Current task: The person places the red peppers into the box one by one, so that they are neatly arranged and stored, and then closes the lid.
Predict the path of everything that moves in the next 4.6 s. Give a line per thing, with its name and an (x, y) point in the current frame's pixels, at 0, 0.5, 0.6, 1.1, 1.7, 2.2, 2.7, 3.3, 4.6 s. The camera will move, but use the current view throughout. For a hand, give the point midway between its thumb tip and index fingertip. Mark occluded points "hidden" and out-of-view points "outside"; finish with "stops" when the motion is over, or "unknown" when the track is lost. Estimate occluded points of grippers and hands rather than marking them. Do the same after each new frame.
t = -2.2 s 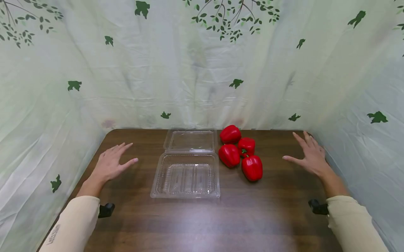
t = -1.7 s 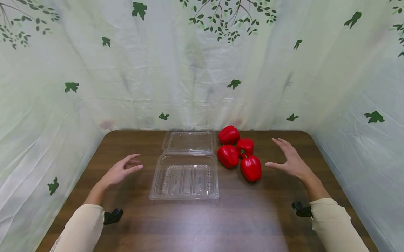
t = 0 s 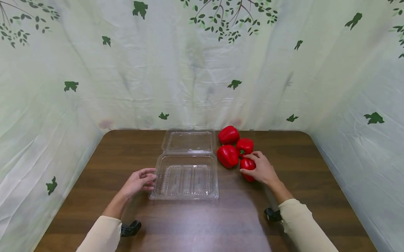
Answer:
red bell pepper: (249, 168) (249, 168) (250, 168) (253, 169) (254, 168) (255, 166) (253, 162) (248, 160) (225, 159)
right hand: (237, 164) (240, 162) (241, 162) (245, 162) (249, 163) (251, 161) (249, 157) (243, 157) (222, 155)

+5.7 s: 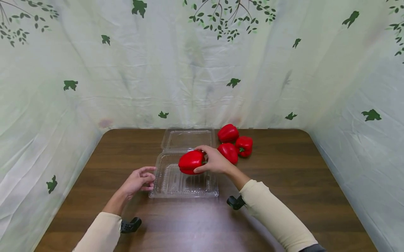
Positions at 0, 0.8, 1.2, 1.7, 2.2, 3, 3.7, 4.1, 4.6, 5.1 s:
red bell pepper: (192, 162) (178, 170) (173, 175) (169, 182) stops
right hand: (188, 160) (174, 168) (169, 173) (166, 180) (166, 180) (166, 183) (167, 181) (174, 171) (208, 135) (234, 136)

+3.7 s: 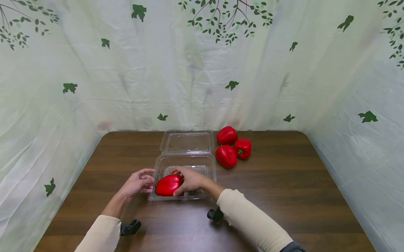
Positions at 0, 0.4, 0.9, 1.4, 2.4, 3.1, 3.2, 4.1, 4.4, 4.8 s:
red bell pepper: (242, 148) (242, 148) (242, 148) (242, 148) (243, 146) (245, 146) (245, 146) (242, 140) (233, 140) (217, 148)
right hand: (166, 183) (173, 172) (207, 137) (232, 138) (235, 145) (238, 145) (239, 145) (237, 139) (227, 139) (214, 146)

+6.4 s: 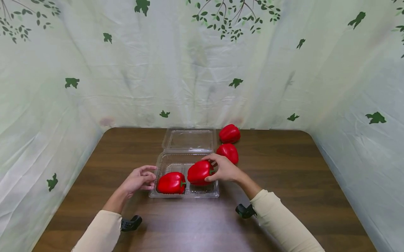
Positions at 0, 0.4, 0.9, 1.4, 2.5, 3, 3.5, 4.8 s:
red bell pepper: (200, 173) (200, 178) (198, 182) stops
right hand: (198, 169) (195, 174) (193, 178) (193, 179) (192, 180) (194, 175) (211, 150) (229, 154)

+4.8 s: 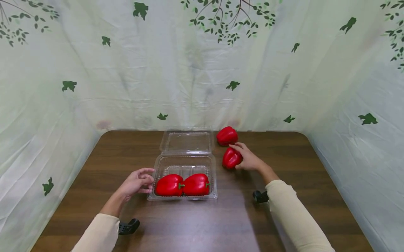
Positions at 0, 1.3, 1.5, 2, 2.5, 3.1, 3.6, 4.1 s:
red bell pepper: (232, 157) (231, 157) (231, 157) (230, 153) (227, 148) (216, 148) (206, 151) (198, 152)
right hand: (227, 156) (228, 156) (228, 155) (229, 151) (225, 147) (214, 146) (204, 149) (197, 149)

